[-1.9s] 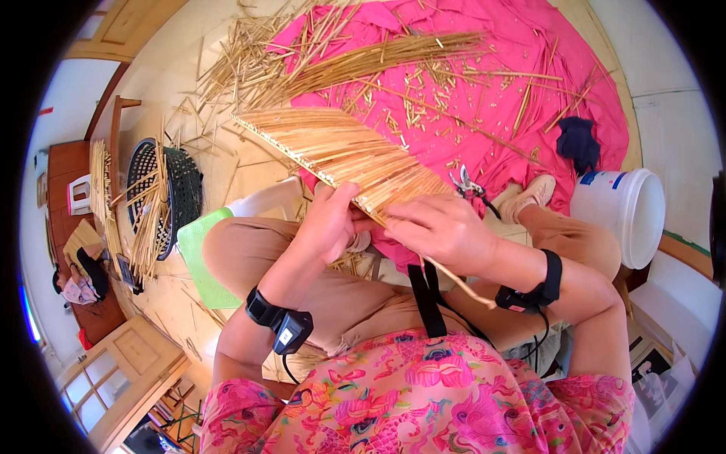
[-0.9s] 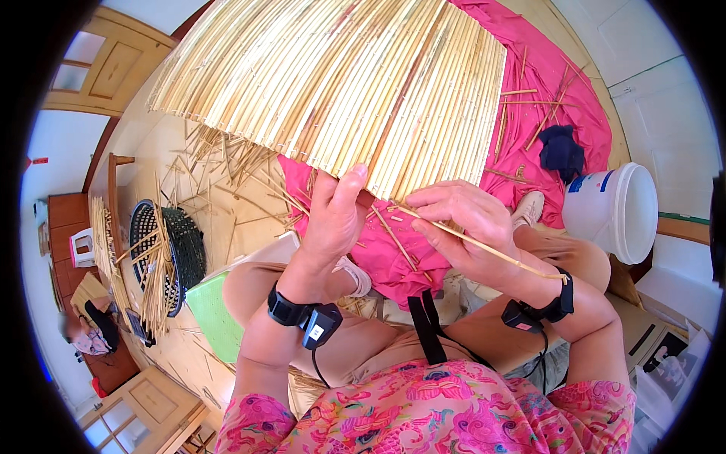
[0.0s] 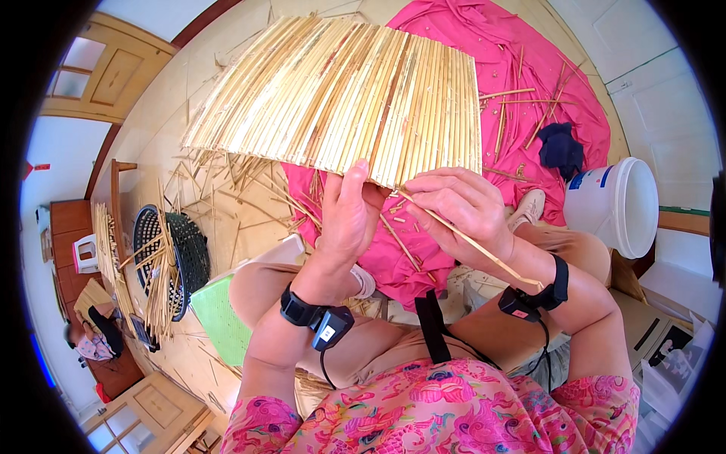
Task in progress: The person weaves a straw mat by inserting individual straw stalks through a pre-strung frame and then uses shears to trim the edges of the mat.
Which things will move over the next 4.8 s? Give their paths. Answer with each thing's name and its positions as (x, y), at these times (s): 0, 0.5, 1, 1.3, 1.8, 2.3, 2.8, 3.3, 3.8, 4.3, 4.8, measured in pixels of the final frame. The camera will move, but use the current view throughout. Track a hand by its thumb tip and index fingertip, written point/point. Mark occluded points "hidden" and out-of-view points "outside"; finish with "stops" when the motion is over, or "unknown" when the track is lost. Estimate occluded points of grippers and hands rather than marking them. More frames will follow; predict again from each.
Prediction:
woven straw mat: (352, 102) (346, 114) (342, 121) (340, 117) (338, 101) (327, 117) (328, 118) (327, 115) (354, 190) (357, 184) (371, 180)
single straw stalk: (468, 239) (469, 237) (464, 230) (478, 224) (491, 175) hidden hidden hidden hidden hidden hidden
black-handled pruning shears: (455, 231) (455, 231) (455, 231) (455, 231) (455, 231) (455, 231) (455, 231) (455, 231) (455, 231) (455, 231) (468, 212)
left hand: (359, 159)/(373, 136) (363, 162)/(377, 145) (356, 161)/(371, 146) (355, 164)/(369, 147) (345, 165)/(355, 140) (317, 163)/(335, 145) (318, 169)/(334, 148) (314, 168)/(329, 147) (365, 179)/(343, 143) (379, 173)/(369, 161) (393, 180)/(385, 168)
right hand: (414, 207)/(422, 199) (414, 201)/(419, 192) (410, 204)/(417, 198) (414, 199)/(420, 193) (436, 165)/(433, 161) (464, 150)/(484, 116) (428, 162)/(411, 128) (425, 159)/(402, 133) (414, 200)/(416, 188) (471, 196)/(480, 189) (450, 249)/(479, 225)

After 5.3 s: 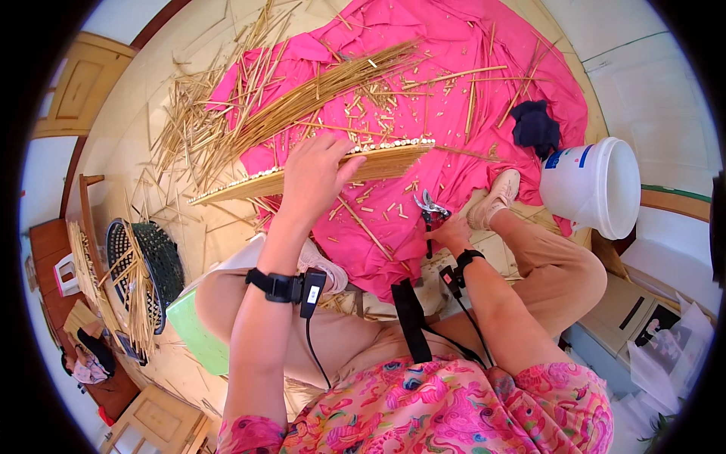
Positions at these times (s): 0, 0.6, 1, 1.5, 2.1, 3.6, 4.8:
woven straw mat: (318, 173) (313, 171) (316, 168) (309, 169) (309, 171) (347, 175) (316, 190)
black-handled pruning shears: (432, 213) (453, 224) (452, 264) (423, 251) (424, 253) hidden (425, 404)
left hand: (360, 160)/(348, 148) (367, 142)/(354, 130) (368, 142)/(353, 132) (369, 143)/(354, 132) (370, 142)/(357, 130) (303, 120)/(300, 137) (342, 182)/(338, 163)
right hand: (424, 236)/(455, 217) (454, 191)/(442, 189) (428, 190)/(440, 180) (409, 197)/(448, 195) (416, 194)/(453, 196) (475, 144)/(481, 92) (519, 129)/(465, 110)

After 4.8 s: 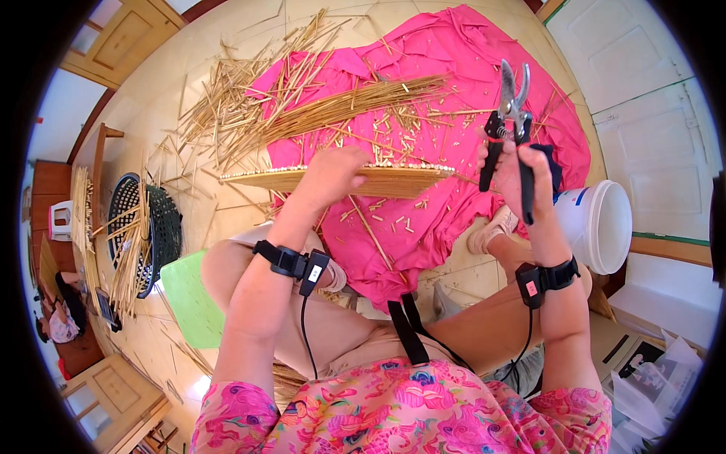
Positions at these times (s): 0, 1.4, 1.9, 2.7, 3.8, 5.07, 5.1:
black-handled pruning shears: (509, 123) (438, 156) (438, 156) (437, 158) (433, 152) stops
left hand: (366, 179)/(365, 161) (340, 178)/(334, 162) stops
right hand: (524, 147)/(482, 131) (448, 179)/(461, 136) (446, 177)/(461, 138) (442, 184)/(458, 146) (437, 176)/(454, 129) stops

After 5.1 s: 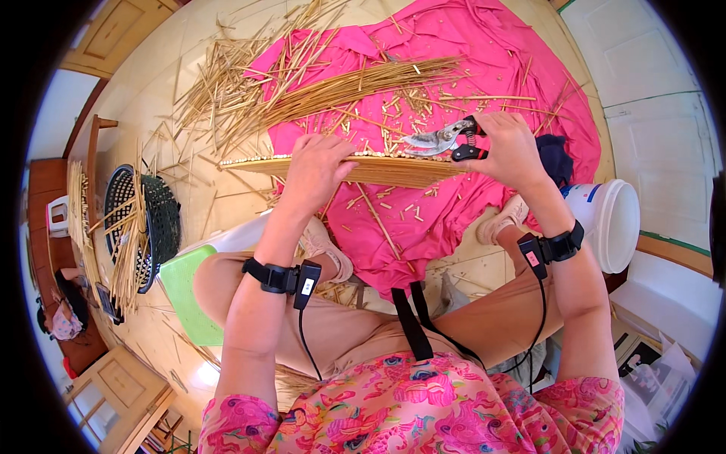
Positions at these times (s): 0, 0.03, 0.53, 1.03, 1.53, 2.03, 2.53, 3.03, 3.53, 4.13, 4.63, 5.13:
black-handled pruning shears: (455, 138) (453, 139) (446, 143) (447, 140) (444, 141) (447, 144) (446, 144) (445, 146) (435, 148) (423, 149) stops
right hand: (459, 162)/(475, 114) (457, 164)/(473, 115) (449, 171)/(466, 123) (453, 165)/(468, 116) (451, 169)/(464, 118) (455, 171)/(467, 126) (456, 171)/(463, 120) (456, 170)/(470, 134) (437, 177)/(459, 128) (426, 179)/(449, 126) (425, 179)/(449, 131) (429, 178)/(450, 136)

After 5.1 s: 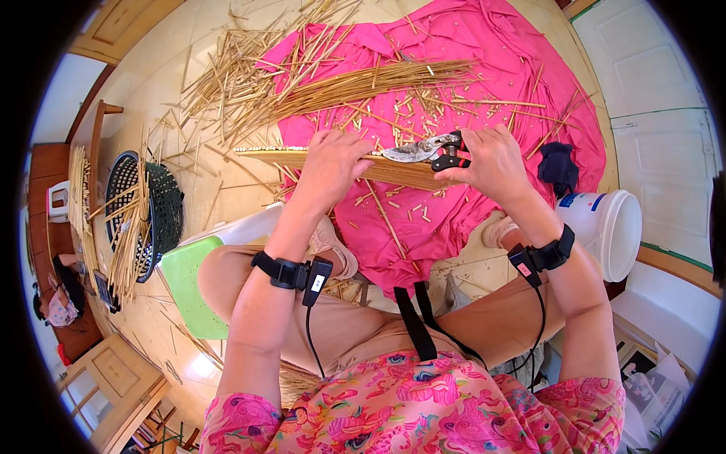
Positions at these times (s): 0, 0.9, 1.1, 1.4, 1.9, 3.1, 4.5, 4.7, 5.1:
woven straw mat: (372, 168) (359, 165) stops
black-handled pruning shears: (438, 149) (430, 139) (424, 139) (422, 141) (424, 140) (426, 146) (421, 144) (429, 136) (421, 139)
left hand: (369, 164)/(369, 148) (334, 159)/(333, 146) stops
right hand: (443, 179)/(466, 139) (433, 167)/(455, 113) (426, 168)/(449, 114) (423, 170)/(447, 115) (424, 168)/(447, 112) (426, 174)/(439, 125) (426, 173)/(433, 124) (432, 162)/(440, 110) (423, 163)/(430, 111)

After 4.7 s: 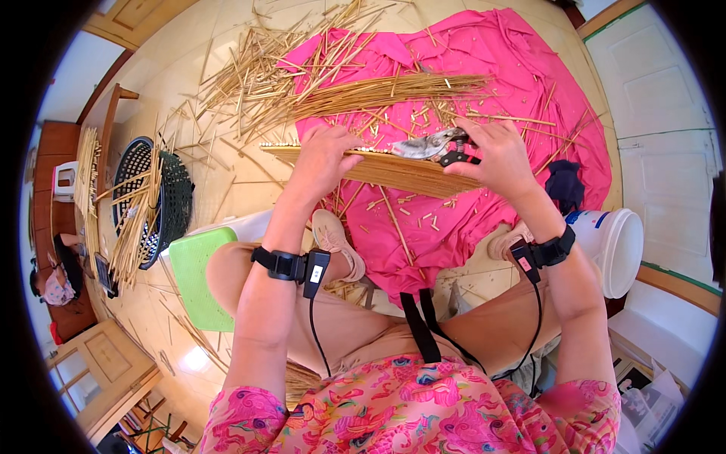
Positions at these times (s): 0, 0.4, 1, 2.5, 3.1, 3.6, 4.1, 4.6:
black-handled pruning shears: (448, 145) (440, 148) (438, 148) (432, 147) (438, 139) (429, 146) stops
left hand: (357, 159)/(358, 145) (358, 160)/(359, 146) (358, 159)/(358, 146) (346, 161)/(343, 150) (346, 158)/(341, 146) (347, 164)/(346, 145) stops
right hand: (450, 171)/(460, 122) (441, 171)/(450, 122) (438, 172)/(442, 124) (432, 171)/(440, 123) (437, 165)/(448, 118) (426, 169)/(438, 124) (425, 169)/(434, 122) (426, 170)/(437, 129)

